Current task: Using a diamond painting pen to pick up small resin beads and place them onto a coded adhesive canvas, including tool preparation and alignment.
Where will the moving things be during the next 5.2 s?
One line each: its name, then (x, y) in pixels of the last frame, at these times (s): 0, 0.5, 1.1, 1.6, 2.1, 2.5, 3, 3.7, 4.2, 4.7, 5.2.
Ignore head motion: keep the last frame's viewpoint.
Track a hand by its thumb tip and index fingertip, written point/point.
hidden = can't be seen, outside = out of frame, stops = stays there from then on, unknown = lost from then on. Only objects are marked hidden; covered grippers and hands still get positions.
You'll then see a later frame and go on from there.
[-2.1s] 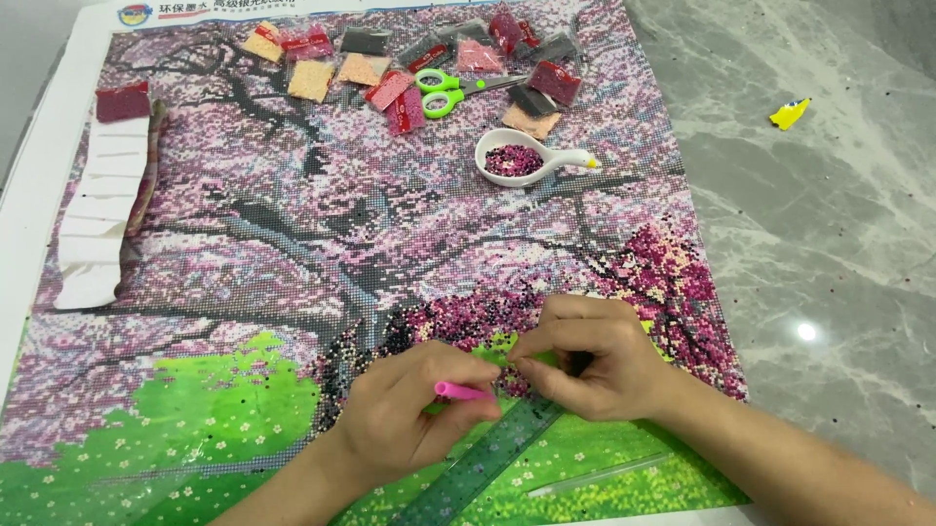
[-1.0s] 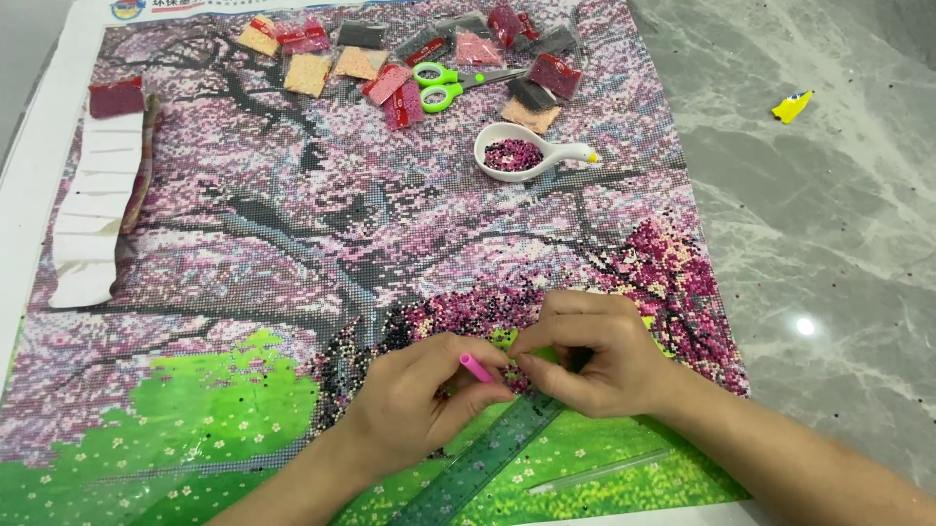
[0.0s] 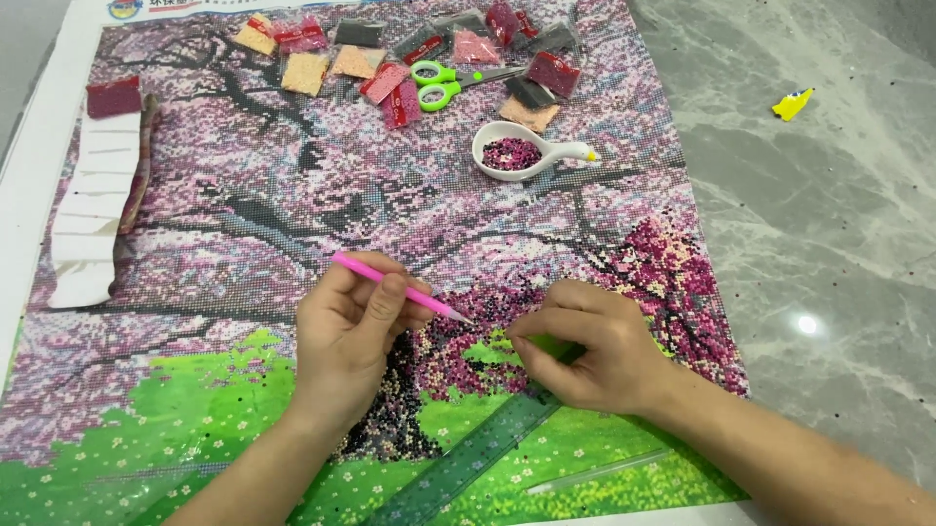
pink diamond painting pen: (404, 289) (410, 305) (417, 365) (427, 373) (439, 330) (441, 326) (438, 324) (440, 362) (420, 345) (417, 326) (409, 325)
left hand: (394, 276)/(400, 270) (400, 297)/(406, 283) (399, 363)/(396, 343) (409, 369)/(405, 352) (441, 340)/(440, 325) (445, 335)/(445, 321) (439, 331)/(440, 317) (436, 365)/(433, 352) (410, 350)/(411, 332) (411, 331)/(411, 316) (408, 325)/(420, 311)
right hand: (515, 339)/(506, 337) (516, 340)/(507, 337) (510, 340)/(504, 335) (509, 341)/(503, 334) (504, 390)/(505, 358) (509, 372)/(506, 347) (511, 362)/(505, 354) (518, 427)/(511, 389) (512, 380)/(498, 403) (497, 394)/(480, 400) (490, 417)/(471, 397)

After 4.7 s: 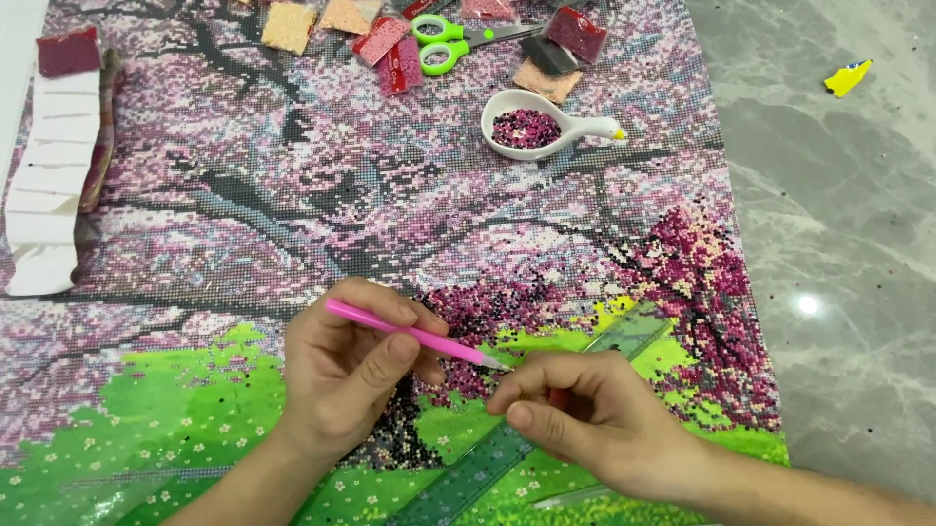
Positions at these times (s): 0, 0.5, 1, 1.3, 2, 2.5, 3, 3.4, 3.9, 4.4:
pink diamond painting pen: (418, 336) (409, 336) (424, 349) (425, 351) (415, 335) (410, 290) (415, 293) stops
translucent green ruler: (512, 434) (512, 434) (512, 434) (512, 434) (512, 434) (511, 419) (514, 412) (509, 414) (509, 414) (502, 423)
left hand: (412, 343)/(412, 325) (409, 338)/(422, 318) (434, 357)/(444, 335) (437, 358)/(446, 338) (421, 337)/(428, 319) (420, 298)/(419, 276) (429, 298)/(431, 283) stops
right hand: (508, 411)/(488, 413) (499, 433)/(477, 408) (496, 440)/(473, 406) (497, 439)/(472, 405) (497, 438)/(472, 405) (502, 413)/(489, 405) (510, 346)/(515, 318) (501, 361)/(497, 303) (500, 365)/(489, 300) (492, 369)/(476, 296)

